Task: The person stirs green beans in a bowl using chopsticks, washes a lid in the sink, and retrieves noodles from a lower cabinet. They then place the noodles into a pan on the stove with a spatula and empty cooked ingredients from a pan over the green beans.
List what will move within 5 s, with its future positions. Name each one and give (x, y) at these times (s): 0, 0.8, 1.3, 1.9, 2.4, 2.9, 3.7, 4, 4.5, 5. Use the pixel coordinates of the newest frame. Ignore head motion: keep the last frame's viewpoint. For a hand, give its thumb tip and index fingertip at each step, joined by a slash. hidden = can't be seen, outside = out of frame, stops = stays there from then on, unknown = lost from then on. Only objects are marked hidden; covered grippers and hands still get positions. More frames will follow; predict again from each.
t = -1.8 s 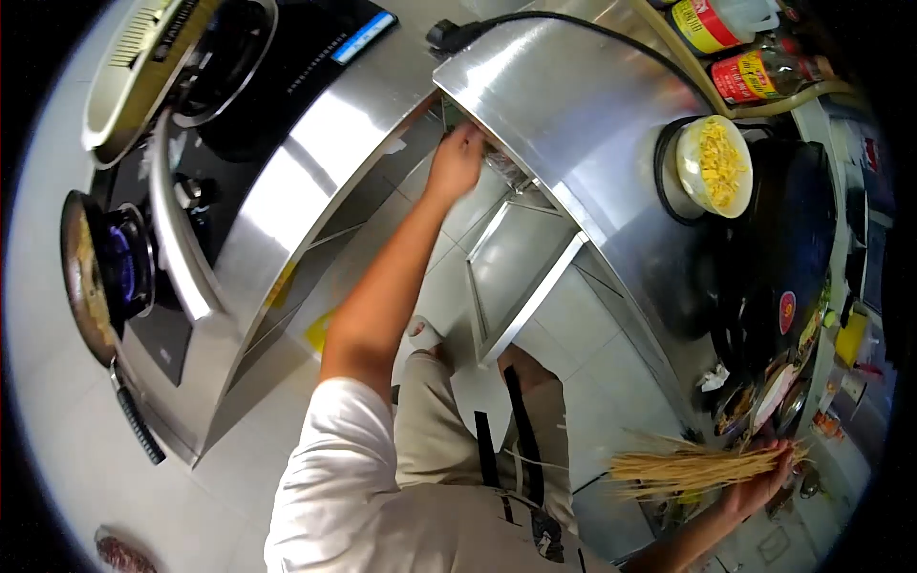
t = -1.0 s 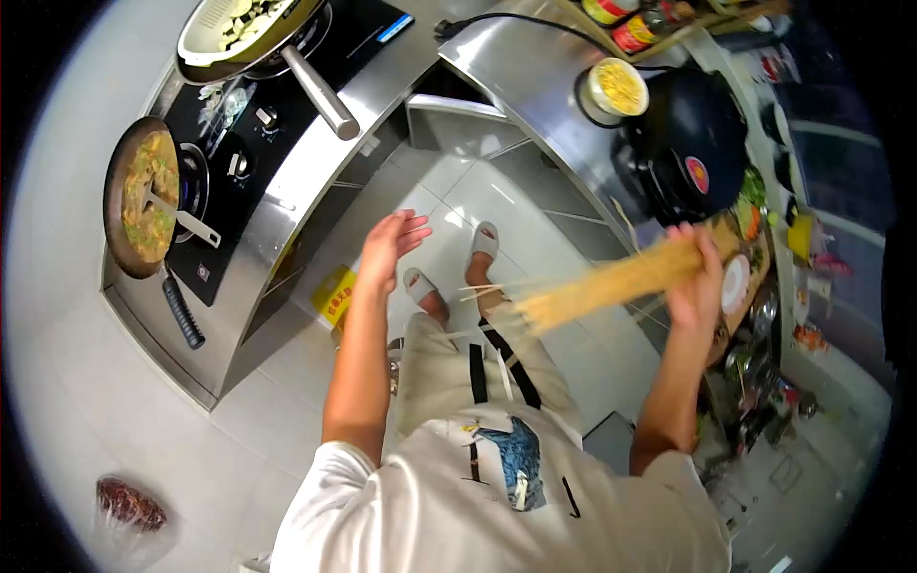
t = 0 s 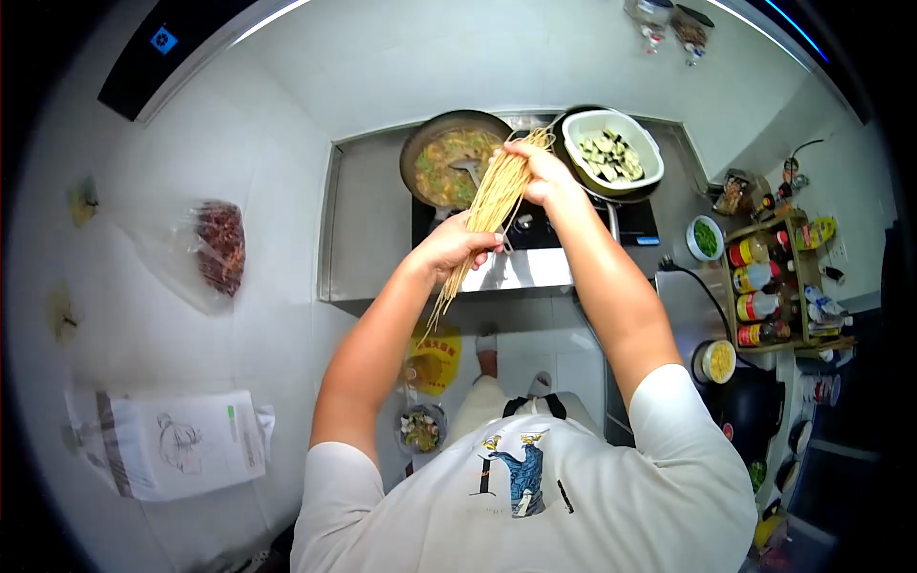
bundle of dried noodles: (494, 201) (454, 149) (447, 177) (447, 177) (447, 177) (454, 156) (423, 165) stops
metal spatula: (467, 168) (497, 197) (518, 174) (480, 170) (517, 169) (531, 169) (518, 175) (490, 175) (489, 191) (481, 188)
left hand: (501, 239)/(499, 225) (452, 178)/(447, 170) (406, 141)/(404, 146) (402, 262)/(395, 262) (374, 245)/(374, 247) (455, 181)/(449, 183) (372, 261)/(376, 267) (394, 293)/(393, 298) (394, 326)/(393, 331) (398, 364)/(400, 373)
right hand: (506, 142)/(501, 146) (511, 228)/(520, 221) (543, 202)/(552, 203) (510, 207)/(516, 209) (531, 198)/(525, 208) (543, 196)/(536, 205) (540, 193)/(547, 195) (508, 183)/(512, 182) (509, 217)/(515, 213) (493, 204)/(498, 208)

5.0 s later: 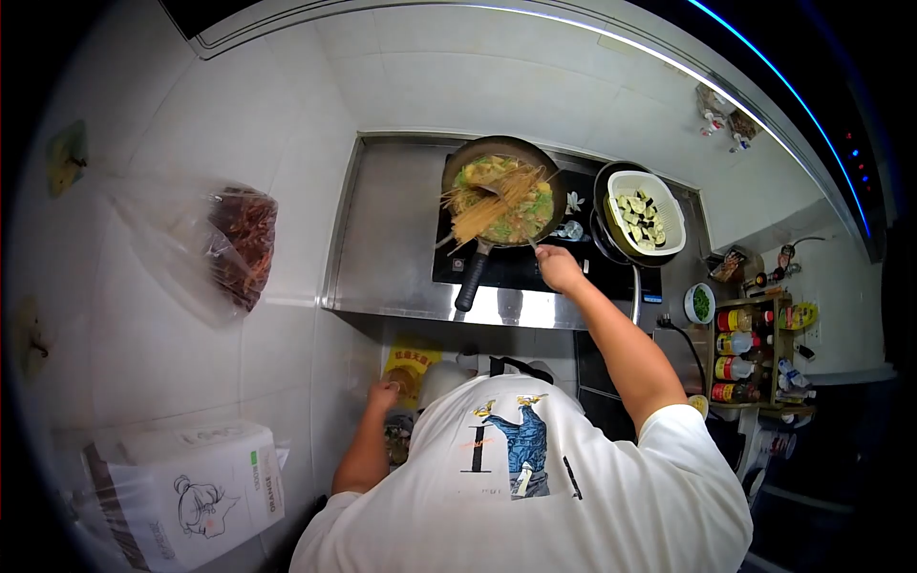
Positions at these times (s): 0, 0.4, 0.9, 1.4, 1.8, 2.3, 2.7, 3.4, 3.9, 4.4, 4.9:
metal spatula: (519, 223) (527, 219) (531, 230) (532, 196) (519, 203) (553, 227) (554, 230) (559, 200) (551, 197) (531, 217) (524, 229)
right hand: (537, 249)/(537, 251) (557, 251)/(550, 255) (558, 271)/(549, 279) (551, 226)/(552, 228) (551, 230)/(553, 226) (584, 254)/(584, 265) (581, 260)/(581, 264) (578, 234)/(579, 242) (569, 223)/(567, 230) (556, 247)/(559, 249) (539, 269)/(541, 280)

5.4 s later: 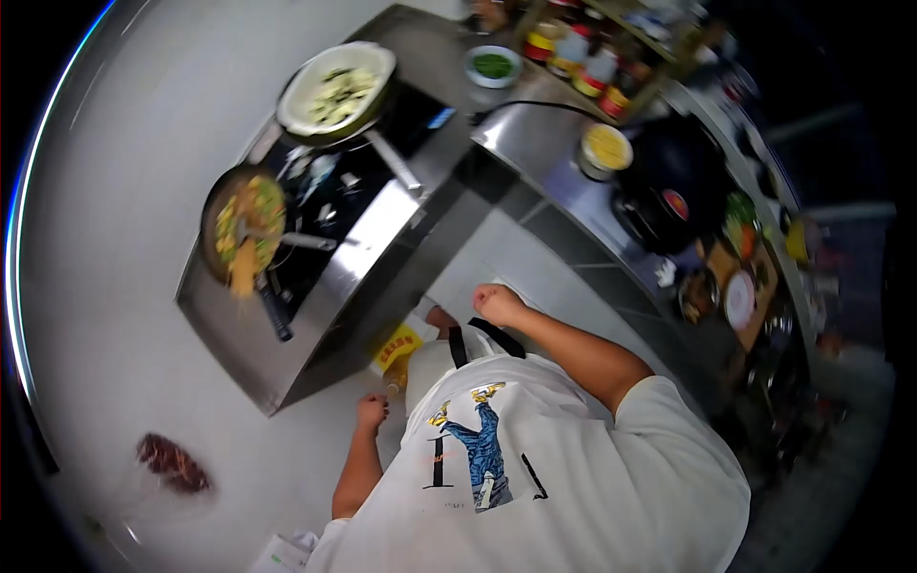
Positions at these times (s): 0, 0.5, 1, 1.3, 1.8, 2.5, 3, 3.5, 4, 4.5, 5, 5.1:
metal bowl of green beans: hidden (758, 379) (758, 379) (758, 379) (757, 378) (763, 380) (757, 338) (758, 332) (760, 328) stops
pair of wooden chopsticks: hidden (765, 397) (765, 397) (765, 397) (763, 392) (788, 394) (774, 384) (773, 369) (796, 359) stops
left hand: (383, 394)/(387, 397) (503, 319)/(501, 325) (689, 327)/(680, 330) (733, 375)/(729, 376) (744, 377)/(737, 379) (745, 384)/(742, 388) (735, 354)/(733, 356) (738, 348)/(735, 352) (740, 349)/(738, 346) (745, 357)/(743, 360) (749, 354)/(747, 354) (748, 352)/(747, 349)
right hand: (474, 302)/(477, 304) (630, 355)/(629, 361) (711, 401)/(707, 403) (768, 411)/(763, 411) (769, 399)/(764, 396) (794, 398)/(788, 398) (778, 387)/(775, 383) (776, 371)/(774, 368) (801, 361)/(797, 361) (801, 355)/(795, 360) (799, 357)/(795, 355) (794, 356)/(791, 353)

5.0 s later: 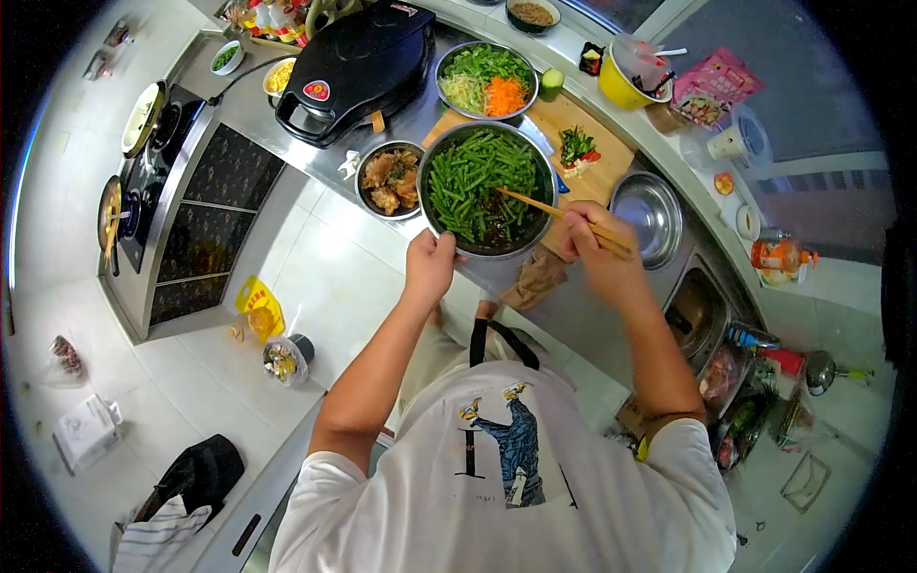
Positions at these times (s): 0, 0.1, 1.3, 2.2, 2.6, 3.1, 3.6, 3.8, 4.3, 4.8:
metal bowl of green beans: (487, 188) (488, 188) (479, 184) (478, 185) (476, 182) (474, 185) (473, 189) (483, 194) (481, 202) (477, 213)
pair of wooden chopsticks: (565, 218) (560, 217) (547, 214) (547, 224) (553, 217) (548, 214) (566, 197) (554, 171) (523, 188) (541, 216)
left hand: (450, 232)/(460, 236) (450, 230)/(462, 229) (440, 230)/(454, 226) (445, 229)/(450, 240) (439, 228)/(449, 229) (435, 228)/(446, 228) (432, 232)/(442, 233) (442, 236)/(452, 240) (442, 241)/(454, 244) (431, 250)/(440, 254)
right hand: (568, 217)/(562, 218) (555, 218)/(552, 216) (551, 218)/(548, 218) (548, 219)/(539, 223) (549, 215)/(546, 220) (559, 220)/(552, 224) (576, 193)/(566, 202) (564, 164)/(554, 174) (537, 184)/(529, 193) (542, 218)/(542, 229)

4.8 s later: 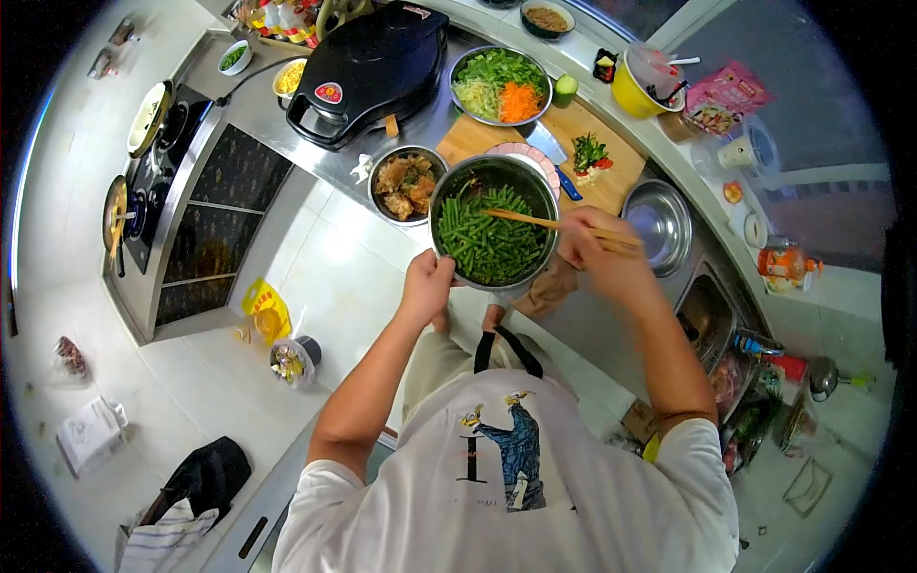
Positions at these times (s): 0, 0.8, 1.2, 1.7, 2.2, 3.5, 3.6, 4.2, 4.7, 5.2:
metal bowl of green beans: (494, 222) (473, 205) (474, 196) (474, 190) (473, 183) (473, 180) (473, 180) (467, 176) stops
pair of wooden chopsticks: (562, 228) (536, 241) (553, 222) (544, 221) (570, 205) (531, 206) (536, 206) (547, 216) (566, 206) (557, 205)
left hand: (448, 258)/(457, 262) (442, 240)/(449, 245) (444, 230)/(449, 232) (449, 224)/(454, 231) (449, 215)/(450, 226) (447, 212)/(449, 220) (447, 211)/(449, 221) (440, 204)/(442, 217) unknown
right hand: (563, 230)/(562, 241) (545, 238)/(534, 241) (559, 222)/(549, 218) (551, 222)/(542, 220) (580, 204)/(570, 204) (532, 202)/(526, 200) (540, 204)/(533, 201) (554, 212)/(545, 217) (576, 207)/(567, 206) (566, 203)/(559, 207)

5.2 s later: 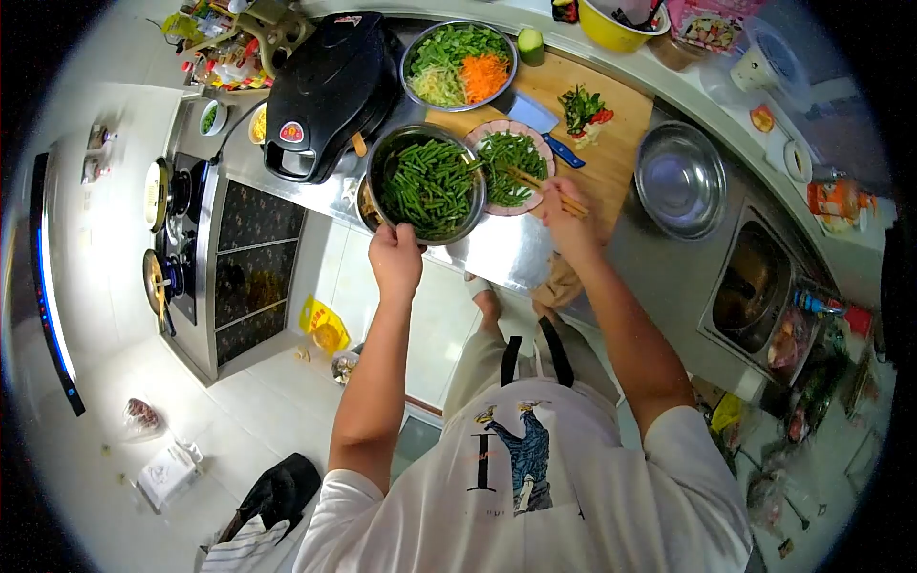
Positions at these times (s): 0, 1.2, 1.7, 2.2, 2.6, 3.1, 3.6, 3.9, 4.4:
metal bowl of green beans: (426, 183) (440, 176) (443, 177) (446, 173) (444, 163) (422, 168) (428, 163) (441, 159) (439, 157)
pair of wooden chopsticks: (542, 188) (555, 194) (476, 181) (523, 170) (553, 167) (560, 176) (552, 181) (482, 122) (480, 131)
left hand: (406, 221)/(413, 229) (419, 217)/(424, 231) (421, 219)/(428, 230) (423, 214)/(427, 227) (422, 201)/(423, 214) (404, 210)/(407, 221) (404, 208)/(408, 218) (415, 202)/(419, 216) (410, 201)/(419, 210)
right hand: (550, 184)/(545, 188) (561, 189)/(554, 190) (481, 176)/(474, 181) (532, 162)/(527, 169) (568, 158)/(559, 166) (563, 170)/(558, 175) (557, 176)/(549, 179) (486, 117)/(482, 121) (486, 129)/(477, 133)

